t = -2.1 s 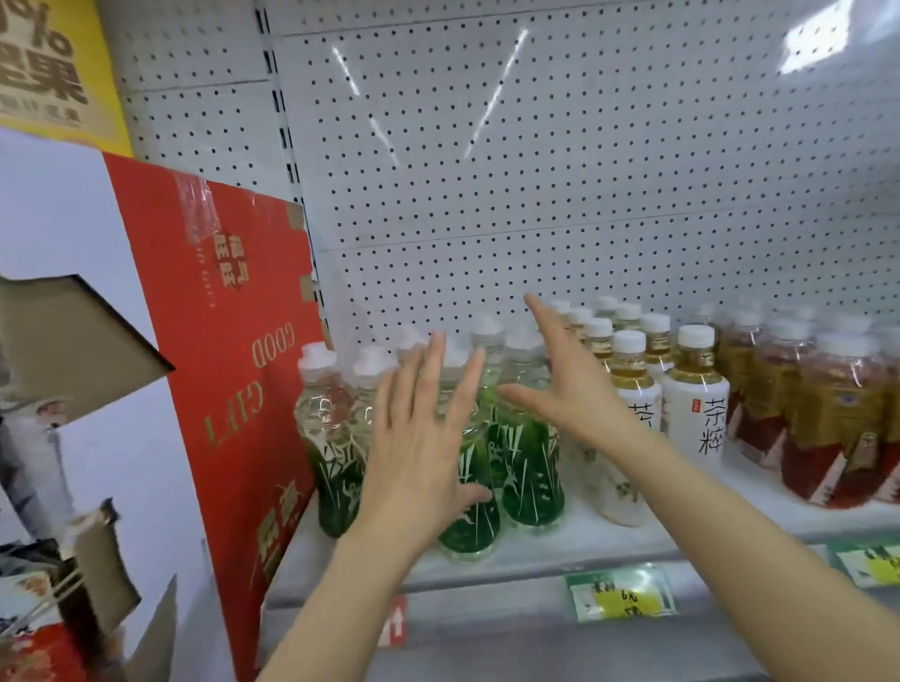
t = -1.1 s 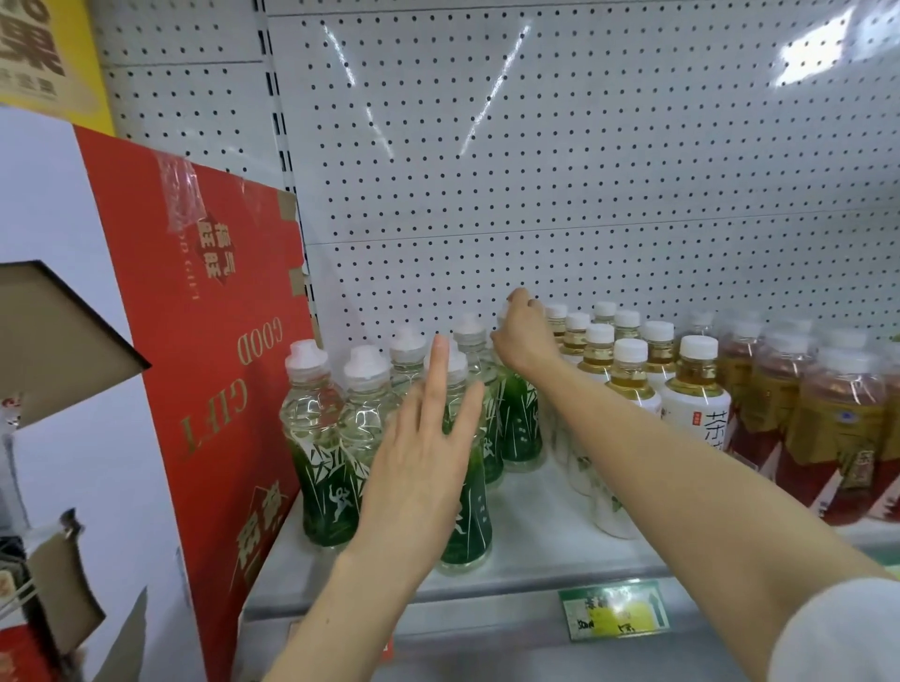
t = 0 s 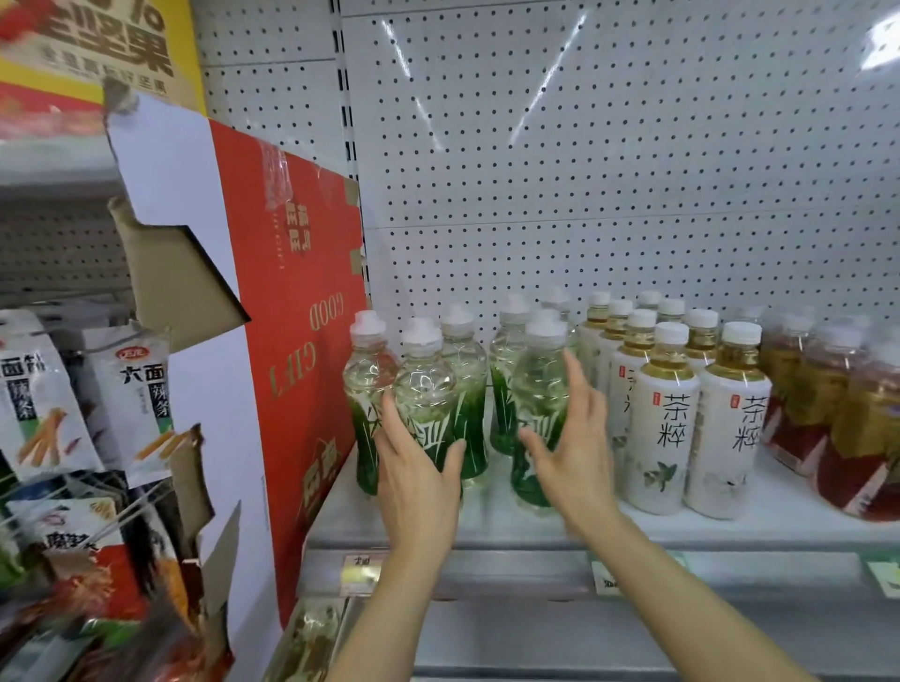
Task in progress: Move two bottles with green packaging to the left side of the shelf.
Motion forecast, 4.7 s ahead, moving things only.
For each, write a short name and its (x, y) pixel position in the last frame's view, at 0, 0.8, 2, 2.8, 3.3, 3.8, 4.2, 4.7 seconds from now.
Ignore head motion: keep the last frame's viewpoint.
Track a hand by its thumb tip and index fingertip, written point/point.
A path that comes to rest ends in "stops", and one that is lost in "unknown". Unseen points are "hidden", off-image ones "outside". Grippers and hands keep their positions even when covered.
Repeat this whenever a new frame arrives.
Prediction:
green sports drink bottle: (368, 405) (368, 405) (368, 405) (398, 373) (409, 339) stops
green sports drink bottle: (425, 411) (508, 398) (562, 487) (498, 452) (461, 442) (372, 392) (388, 398) (389, 399)
green sports drink bottle: (543, 412) (566, 392) (566, 392) (566, 392) (566, 392) (566, 392) (561, 396) (463, 405)
left hand: (464, 438)/(386, 392) (535, 450)/(482, 394) (456, 437)/(397, 407) (420, 415)/(383, 401) (489, 434)/(434, 398) (376, 365)/(359, 364) (399, 383)/(376, 371) (413, 423)/(369, 392)
right hand: (517, 426)/(569, 346) (476, 438)/(537, 365) (563, 488)/(565, 438) (498, 461)/(503, 414) (485, 441)/(484, 409) (541, 452)/(604, 405) (540, 439)/(597, 409) (442, 445)/(495, 400)

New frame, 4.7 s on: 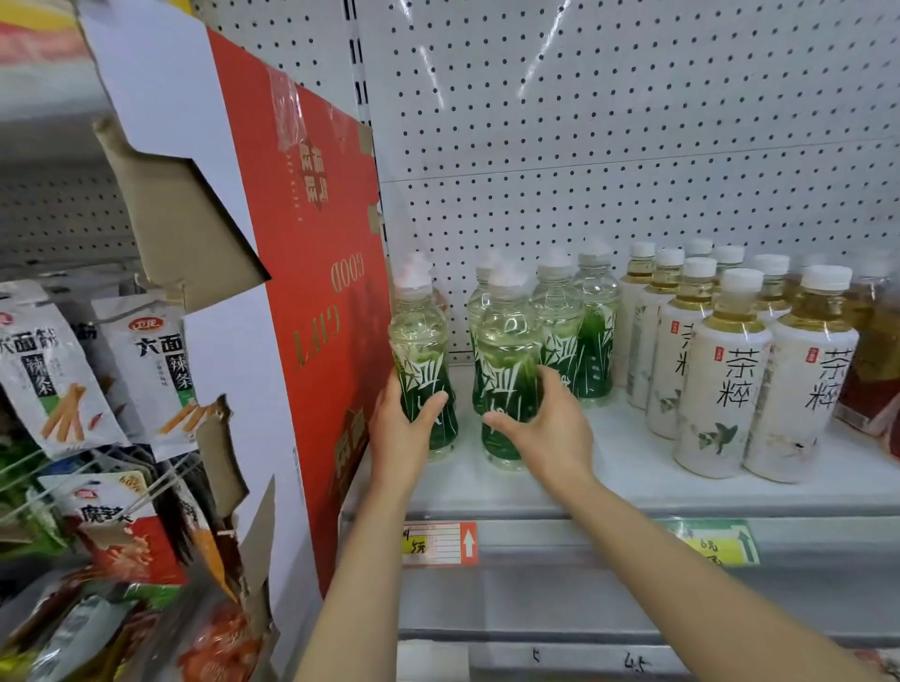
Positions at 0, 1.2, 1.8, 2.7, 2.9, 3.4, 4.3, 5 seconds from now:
green sports drink bottle: (420, 366) (435, 326) stops
green sports drink bottle: (509, 368) (482, 344) stops
green sports drink bottle: (558, 330) (558, 330) (575, 345) (404, 371) (406, 378) (414, 389) (416, 387) (421, 378)
green sports drink bottle: (595, 323) (595, 323) (595, 323) (589, 349) (584, 366) (507, 388) (485, 385) (490, 377)
left hand: (445, 391)/(396, 360) (499, 278)/(460, 235) (605, 279)/(557, 258) (381, 273)/(365, 251) (402, 286)/(384, 270) (450, 391)/(377, 340) (447, 438)/(407, 394) (445, 436)/(385, 395)
right hand: (479, 413)/(532, 364) (552, 385)/(564, 350) (616, 349)/(626, 313) (542, 371)/(592, 351) (529, 388)/(586, 365) (483, 454)/(517, 396) (474, 452)/(492, 399) (490, 454)/(515, 406)

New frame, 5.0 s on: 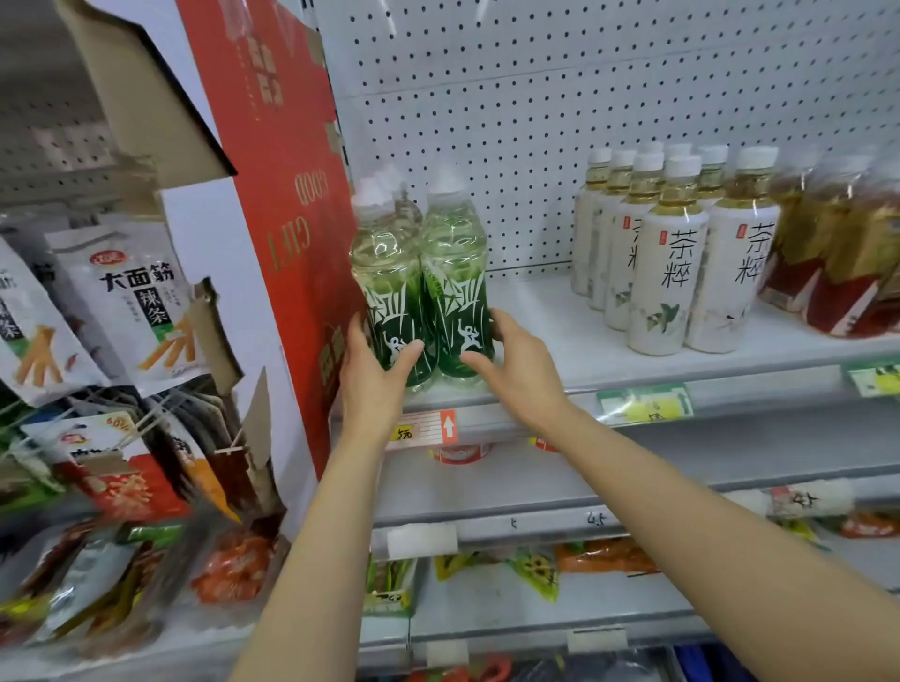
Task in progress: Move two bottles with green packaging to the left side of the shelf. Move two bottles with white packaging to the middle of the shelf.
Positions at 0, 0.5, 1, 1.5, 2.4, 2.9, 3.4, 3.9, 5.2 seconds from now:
white-label tea bottle: (668, 260) (668, 260) (659, 261) (637, 271) stops
white-label tea bottle: (734, 253) (734, 253) (720, 256) (701, 261) (713, 261) stops
white-label tea bottle: (631, 246) (631, 246) (631, 246) (631, 246) (624, 226) (614, 220) (610, 211) stops
white-label tea bottle: (709, 190) (709, 190) (709, 190) (709, 190) (693, 212) (663, 226) (653, 221) stops
white-label tea bottle: (609, 232) (609, 232) (609, 232) (609, 232) (609, 232) (609, 232) (616, 205) (591, 208) (636, 162)
white-label tea bottle: (672, 164) (672, 164) (672, 164) (672, 164) (672, 164) (672, 164) (676, 185) (640, 200) (637, 195)
white-label tea bottle: (589, 225) (589, 225) (589, 225) (589, 225) (589, 225) (589, 225) (589, 225) (589, 225) (557, 202)
white-label tea bottle: (647, 159) (647, 159) (647, 159) (647, 159) (647, 159) (647, 159) (647, 159) (647, 159) (602, 202)
left hand: (419, 339)/(358, 309) (580, 321)/(547, 279) (678, 297)/(635, 270) (660, 306)/(616, 275) (632, 183)/(627, 170) (618, 180)/(624, 171) (628, 165)/(616, 157) (591, 174)/(592, 165) (553, 138)/(545, 147)
right hand: (461, 351)/(482, 309) (674, 342)/(702, 303) (696, 314)/(721, 272) (683, 318)/(699, 279) (688, 174)/(674, 157) (669, 187)/(661, 165) (664, 159)/(659, 150) (637, 173)/(633, 159) (648, 156)/(629, 167)

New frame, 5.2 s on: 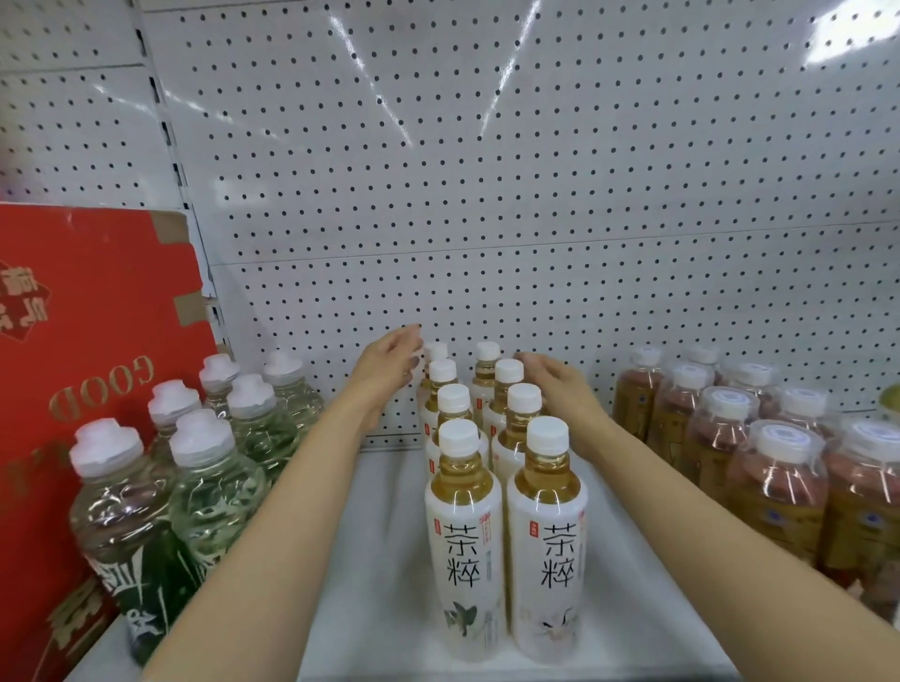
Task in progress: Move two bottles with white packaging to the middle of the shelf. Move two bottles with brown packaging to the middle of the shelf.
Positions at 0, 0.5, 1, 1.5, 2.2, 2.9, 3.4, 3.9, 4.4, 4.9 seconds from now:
white-label tea bottle: (465, 544) (464, 549) (442, 550) (434, 549) (435, 537) stops
white-label tea bottle: (546, 544) (543, 547) (519, 554) (512, 553) (512, 550) (504, 541) stops
white-label tea bottle: (430, 391) (437, 367) stops
brown energy drink bottle: (773, 506) (773, 506) (773, 506) (773, 506) (773, 506) (773, 506) (773, 506) (753, 527) (769, 541) (766, 542)
brown energy drink bottle: (865, 518) (865, 518) (865, 518) (865, 518) (865, 518) (865, 518) (865, 518) (844, 526) (835, 531) (840, 537)
left hand: (418, 330)/(422, 329) (452, 506)/(436, 436) (446, 506)/(430, 439) (400, 423)/(457, 417) (460, 581)/(415, 500) (444, 586)/(383, 506) (717, 619)/(651, 528) (792, 553)/(734, 503) (859, 522)/(699, 396) (823, 483)/(703, 378)
right hand: (523, 355)/(513, 357) (584, 459)/(524, 447) (562, 471)/(507, 450) (549, 433)/(490, 455) (508, 615)/(534, 541) (532, 630)/(562, 559) (774, 652)/(791, 592) (841, 582)/(878, 483) outside/(838, 390) (869, 404)/(819, 422)

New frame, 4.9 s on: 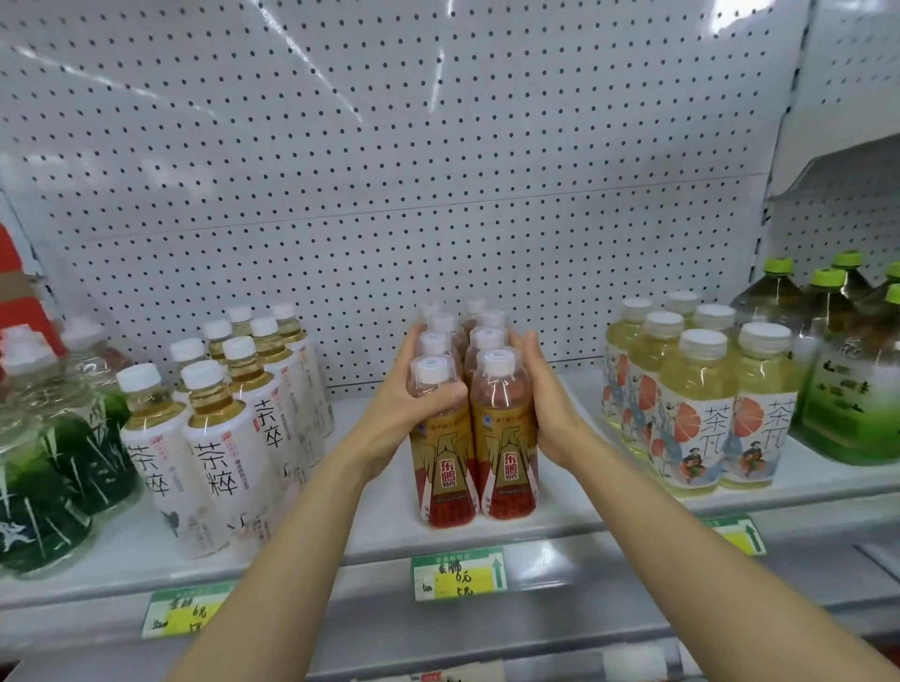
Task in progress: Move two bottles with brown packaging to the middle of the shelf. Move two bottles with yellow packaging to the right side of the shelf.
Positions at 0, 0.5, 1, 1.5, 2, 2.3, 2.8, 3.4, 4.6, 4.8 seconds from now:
left hand: (466, 394)/(426, 322) (407, 325)/(449, 341) (405, 313)/(429, 336) (382, 330)/(394, 333) (455, 499)/(421, 413) (455, 495)/(424, 414) (526, 514)/(469, 437) (728, 447)/(667, 368) (739, 434)/(665, 328) (716, 437)/(673, 350)
right hand: (523, 333)/(474, 349) (516, 323)/(479, 344) (514, 321)/(480, 338) (529, 332)/(496, 351) (495, 486)/(518, 407) (492, 484)/(516, 408) (587, 528)/(603, 467) (751, 465)/(782, 386) (792, 316)/(743, 313) (776, 326)/(724, 325)

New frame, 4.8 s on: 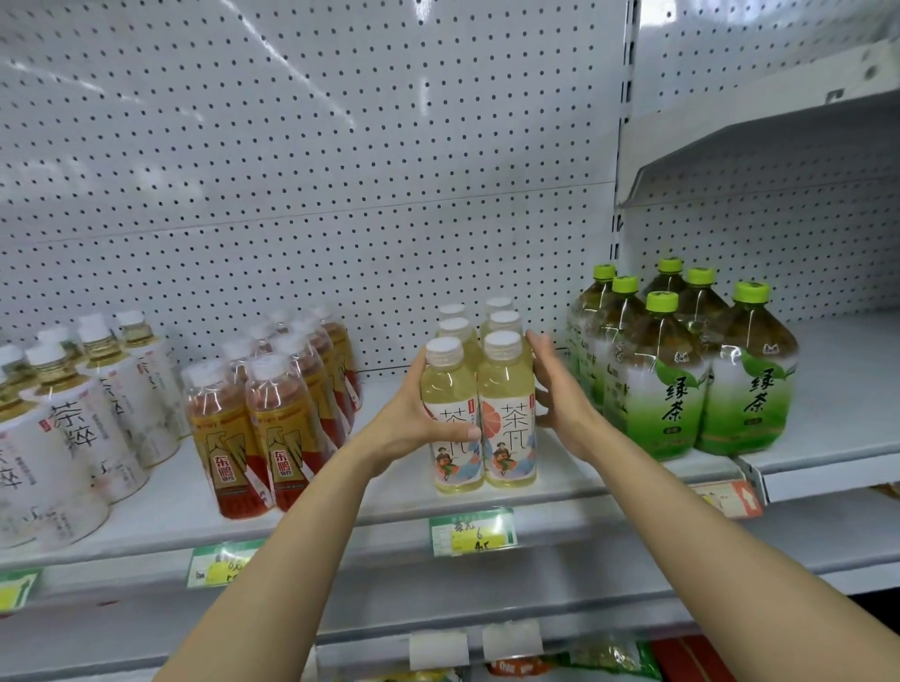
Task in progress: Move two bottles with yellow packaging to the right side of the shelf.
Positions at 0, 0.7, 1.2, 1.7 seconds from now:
left hand: (477, 436)/(459, 353) (409, 337)/(417, 331) (445, 376)/(439, 329) (461, 445)/(437, 355)
right hand: (543, 331)/(518, 329) (536, 314)/(516, 336) (528, 335)/(485, 360) (490, 415)/(507, 360)

